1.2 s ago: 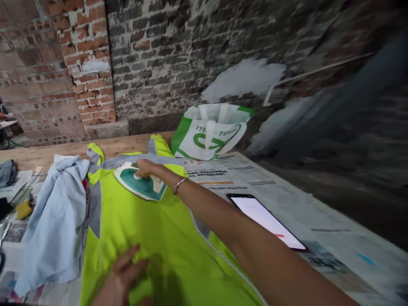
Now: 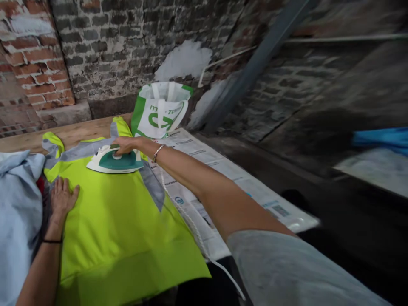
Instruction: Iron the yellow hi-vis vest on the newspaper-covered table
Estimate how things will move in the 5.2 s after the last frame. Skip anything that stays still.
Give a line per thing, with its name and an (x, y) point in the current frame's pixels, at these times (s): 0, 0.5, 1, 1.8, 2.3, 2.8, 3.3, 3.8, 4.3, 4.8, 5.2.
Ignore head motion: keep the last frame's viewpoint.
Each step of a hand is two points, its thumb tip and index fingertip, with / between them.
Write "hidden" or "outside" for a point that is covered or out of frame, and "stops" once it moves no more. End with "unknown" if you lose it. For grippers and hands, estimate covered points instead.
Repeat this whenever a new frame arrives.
teal and white iron: (116, 160) (130, 216) (138, 239) (131, 225) (116, 166) (114, 162) (119, 222) (105, 161) (116, 200) (107, 195) (95, 164)
left hand: (76, 188)/(65, 181) (77, 186)/(67, 178) (75, 189)/(66, 181) (144, 284)/(150, 269) (149, 284)/(152, 267) (146, 283)/(152, 268) (147, 285)/(151, 272) unknown
right hand: (117, 158)/(113, 154) (135, 208)/(130, 206) (138, 231)/(133, 227) (128, 219)/(123, 212) (113, 163)/(111, 158) (113, 155)/(113, 150) (120, 208)/(116, 202) (104, 153)/(103, 148) (114, 189)/(111, 185) (104, 183)/(103, 179) (94, 151)/(93, 152)

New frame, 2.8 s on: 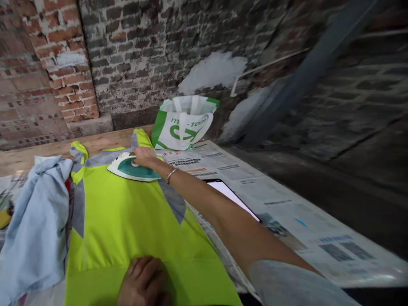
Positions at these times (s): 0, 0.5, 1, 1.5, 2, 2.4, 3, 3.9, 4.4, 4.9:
teal and white iron: (134, 167) (137, 224) (125, 166) (134, 203) (125, 197) (116, 168) (132, 226) (134, 200) (144, 197) (140, 199)
right hand: (133, 160)/(134, 156) (138, 211)/(134, 205) (125, 158)/(124, 154) (133, 193)/(130, 189) (124, 186)/(123, 182) (115, 156)/(115, 157) (131, 211)/(126, 206) (130, 191)/(128, 186) (141, 181)/(139, 180) (136, 188)/(135, 184)

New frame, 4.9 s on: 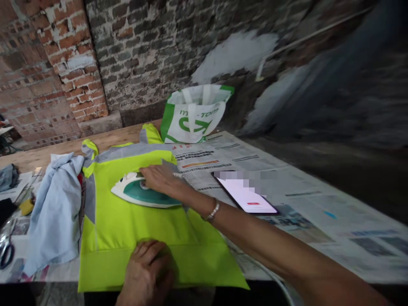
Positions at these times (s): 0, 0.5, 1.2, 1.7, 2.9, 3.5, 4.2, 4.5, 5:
teal and white iron: (147, 190) (138, 188) (145, 169) (154, 221) (148, 198) (132, 177) (142, 166) (149, 203) (143, 189)
right hand: (143, 180)/(142, 176) (137, 176)/(135, 173) (144, 163)/(142, 160) (155, 208)/(150, 205) (145, 188)/(143, 184) (132, 165)/(129, 165) (141, 159)/(138, 154) (148, 191)/(145, 186) (144, 176)/(141, 174)

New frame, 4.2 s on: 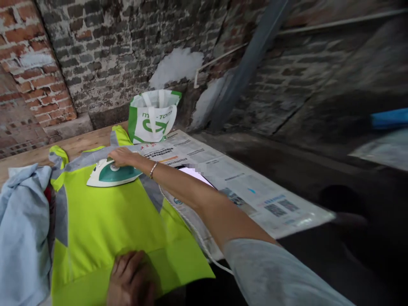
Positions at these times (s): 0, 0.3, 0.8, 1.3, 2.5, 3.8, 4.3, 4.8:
teal and white iron: (114, 173) (123, 213) (117, 198) (114, 164) (100, 180) (116, 216) (109, 162) (119, 188)
left hand: (145, 278)/(150, 267) (143, 278)/(150, 269) (144, 278)/(151, 269) (146, 279)/(151, 267) (147, 286)/(153, 274) (148, 297)/(142, 275) unknown
right hand: (112, 166)/(109, 161) (121, 200)/(118, 195) (116, 185)/(113, 182) (112, 155)/(112, 152) (96, 167)/(95, 168) (113, 200)/(110, 197) (108, 152)/(106, 150) (116, 174)/(114, 174)

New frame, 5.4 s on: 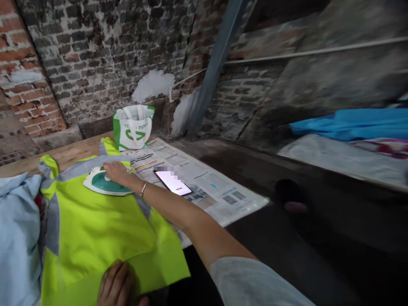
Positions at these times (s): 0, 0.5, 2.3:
teal and white iron: (108, 182) (102, 167) (114, 202)
left hand: (134, 289)/(132, 276) (122, 251)/(118, 233) (123, 218)/(114, 204)
right hand: (107, 170)/(106, 169) (102, 157)/(101, 156) (124, 185)/(119, 179)

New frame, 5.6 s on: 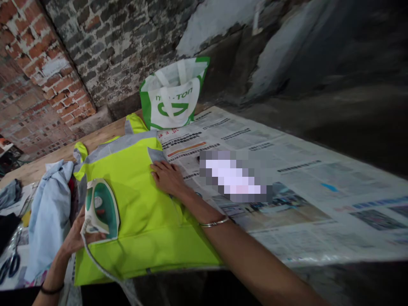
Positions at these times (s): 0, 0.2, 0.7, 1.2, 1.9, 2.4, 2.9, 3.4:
teal and white iron: (101, 212) (108, 214) (147, 196) (139, 174) (135, 180) (137, 169) (135, 191) (117, 174)
left hand: (104, 240)/(100, 225) (111, 240)/(111, 224) (156, 225)/(151, 201) (149, 191)/(142, 175) (134, 204)/(135, 184) (140, 189)/(139, 174) (138, 217)/(138, 195) (123, 191)/(118, 176)
right hand: (153, 172)/(149, 166) (154, 172)/(151, 166) (160, 168)/(152, 165) stops

